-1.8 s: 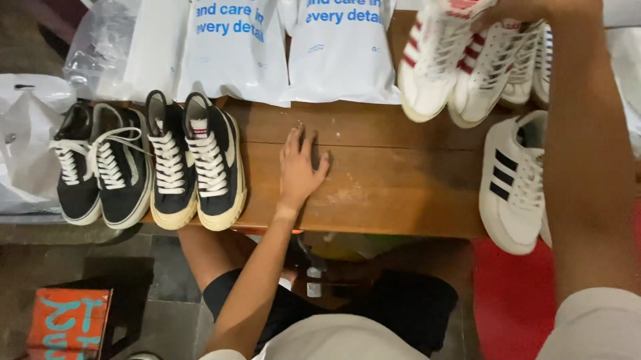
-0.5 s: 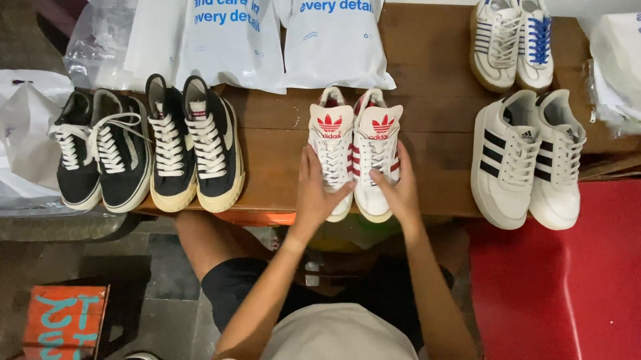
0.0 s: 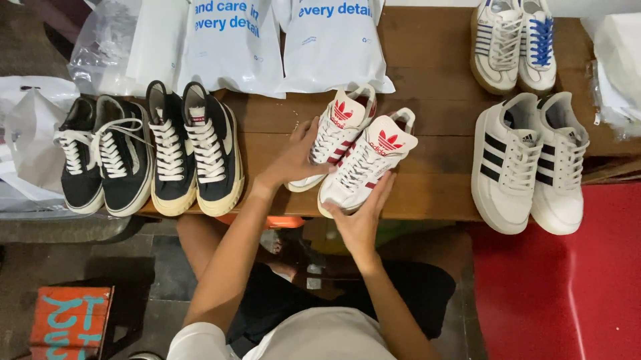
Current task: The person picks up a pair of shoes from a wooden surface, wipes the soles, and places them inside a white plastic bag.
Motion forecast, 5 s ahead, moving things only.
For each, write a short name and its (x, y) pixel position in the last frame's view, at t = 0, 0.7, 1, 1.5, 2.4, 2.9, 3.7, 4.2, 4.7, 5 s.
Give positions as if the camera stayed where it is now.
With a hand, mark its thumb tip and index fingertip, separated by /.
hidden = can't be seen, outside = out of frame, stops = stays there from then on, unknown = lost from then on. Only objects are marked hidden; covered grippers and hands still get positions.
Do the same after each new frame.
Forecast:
small white spray bottle: hidden hidden hidden outside outside (328, 37) (429, 163) (502, 148) (487, 182) (441, 195)
left hand: (336, 174)/(319, 118) (338, 163)/(334, 110) (332, 134)/(328, 103) (287, 15)/outside outside (321, 37)/outside (325, 172)/(312, 139) (315, 174)/(296, 142) (278, 156)/(281, 143) (280, 156)/(282, 141)
right hand: (322, 204)/(390, 170) (322, 201)/(382, 169) (380, 189)/(410, 172) (422, 168)/(441, 157) (414, 168)/(440, 157) (441, 176)/(456, 168) (450, 161)/(479, 134) (582, 136)/(585, 136) (566, 174)/(551, 163) (420, 206)/(441, 166)

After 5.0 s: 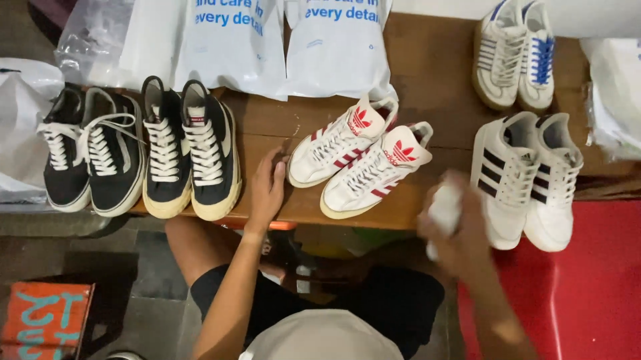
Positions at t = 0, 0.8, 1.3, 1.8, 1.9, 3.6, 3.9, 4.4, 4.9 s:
small white spray bottle: (444, 212) (483, 138) (434, 87) (335, 134) (325, 153) (291, 5) (293, 16) (292, 12) (292, 9)
right hand: (422, 221)/(446, 184) (465, 148)/(479, 103) (411, 98)/(407, 48) (331, 146)/(301, 113) (327, 165)/(291, 135) outside (287, 4)/outside unknown

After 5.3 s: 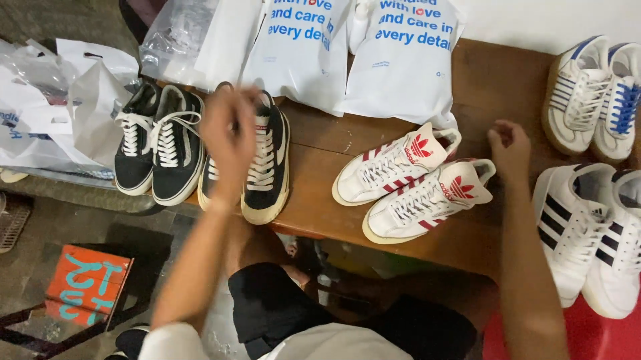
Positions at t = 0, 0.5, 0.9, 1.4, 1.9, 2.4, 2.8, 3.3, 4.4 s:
white plastic bag with blue lettering: (224, 42) (224, 42) (217, 28) (239, 31) (235, 29) (237, 21) (233, 25) (227, 23) (204, 9)
left hand: (247, 102)/(258, 100) (215, 68)/(207, 33) (180, 28)/(184, 14) (232, 65)/(225, 55) (232, 65)/(243, 68) (251, 71)/(237, 61) (234, 60)/(235, 61) (234, 53)/(230, 53) (217, 19)/(227, 20)

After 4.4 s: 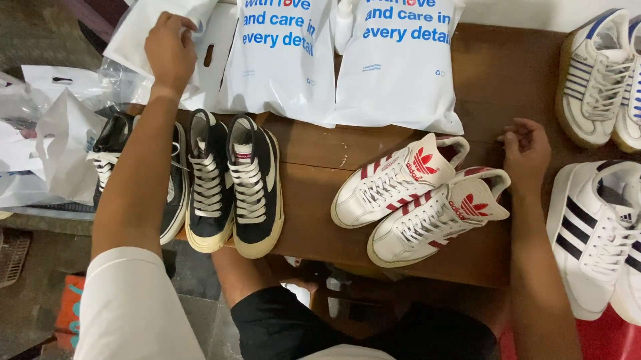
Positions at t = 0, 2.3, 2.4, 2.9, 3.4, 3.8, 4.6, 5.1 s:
white sneaker with red stripes: (398, 181) (398, 181) (398, 181) (398, 181) (398, 181) (398, 181) (462, 174) (474, 186)
white sneaker with red stripes: (436, 219) (436, 219) (436, 219) (436, 219) (436, 219) (436, 219) (460, 228) (486, 244)
white plastic bag with blue lettering: (160, 30) (70, 139) (166, 30) (258, 150) (265, 155) (260, 157) (268, 156) (269, 164)
left hand: (182, 32)/(194, 31) (97, 10)/(133, 13) (154, 86)/(199, 54) (347, 187)/(362, 179) (368, 203)/(353, 193) (364, 188)/(348, 192) (361, 202)/(356, 195) (354, 193)/(353, 156)
right hand: (512, 135)/(513, 122) (512, 130)/(513, 118) (511, 130)/(513, 118) (515, 126)/(520, 115) (494, 142)/(483, 126) (483, 169)/(452, 143) (532, 229)/(512, 192) (376, 198)/(359, 178)

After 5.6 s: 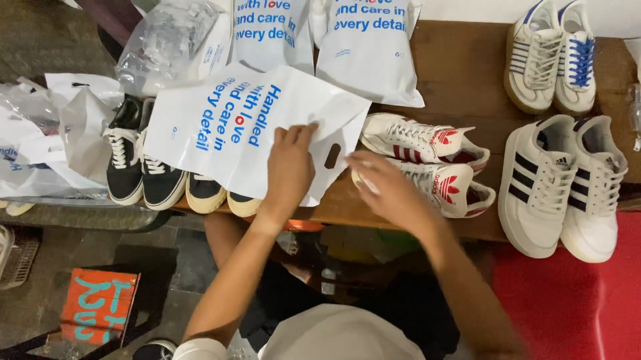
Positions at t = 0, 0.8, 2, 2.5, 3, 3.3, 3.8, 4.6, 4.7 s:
white sneaker with red stripes: (422, 141) (417, 139) (426, 137) (419, 134) (407, 144) (402, 147) (399, 143) (401, 157) (401, 157)
white sneaker with red stripes: (436, 189) (416, 187) (423, 185) (416, 183) (405, 190) (402, 194) (393, 190) (388, 195) (388, 195)
white plastic bag with blue lettering: (252, 132) (249, 131) (275, 146) (276, 150) (280, 151) stops
left hand: (300, 153)/(313, 125) (321, 157)/(322, 133) (358, 160)/(345, 142) (360, 169)/(350, 153) (374, 168)/(362, 151) (379, 163)/(370, 148) (377, 163)/(365, 146) (339, 237)/(342, 238) (336, 230)/(338, 228)
right hand: (363, 181)/(346, 164) (463, 182)/(455, 161) (469, 166)/(471, 160) (455, 166)/(465, 169) (432, 176)/(442, 178) (415, 181)/(420, 180) (404, 180)/(404, 174) (438, 142)/(432, 144) (430, 118)/(420, 117)

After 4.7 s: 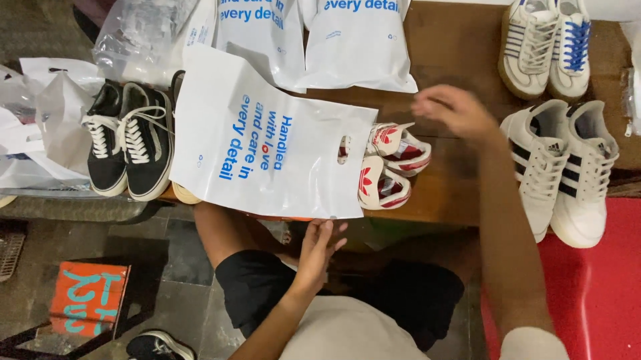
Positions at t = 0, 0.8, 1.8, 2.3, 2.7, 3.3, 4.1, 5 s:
white sneaker with red stripes: (395, 146) (396, 150) (410, 179) (404, 182) (400, 184) (373, 194) (367, 194) (372, 199)
white sneaker with red stripes: (382, 185) (379, 190) (367, 189) (361, 185) (359, 185) (333, 182) (331, 180) (328, 188)
white plastic bag with blue lettering: (272, 143) (271, 140) (349, 79) (353, 80) (353, 83) (368, 87) (371, 92) (372, 101)
left hand: (329, 222)/(330, 220) (312, 192)/(316, 197) (333, 137)/(323, 139) (335, 141)/(317, 145) (336, 179)/(325, 152) (314, 191)/(311, 154) (339, 206)/(311, 167) (338, 203)/(309, 158)
right hand: (423, 107)/(414, 106) (368, 129)/(365, 125) (429, 136)/(430, 137) (429, 152)/(438, 138) (426, 161)/(421, 146) (402, 208)/(411, 165) (367, 225)/(405, 175) (368, 216)/(401, 184)

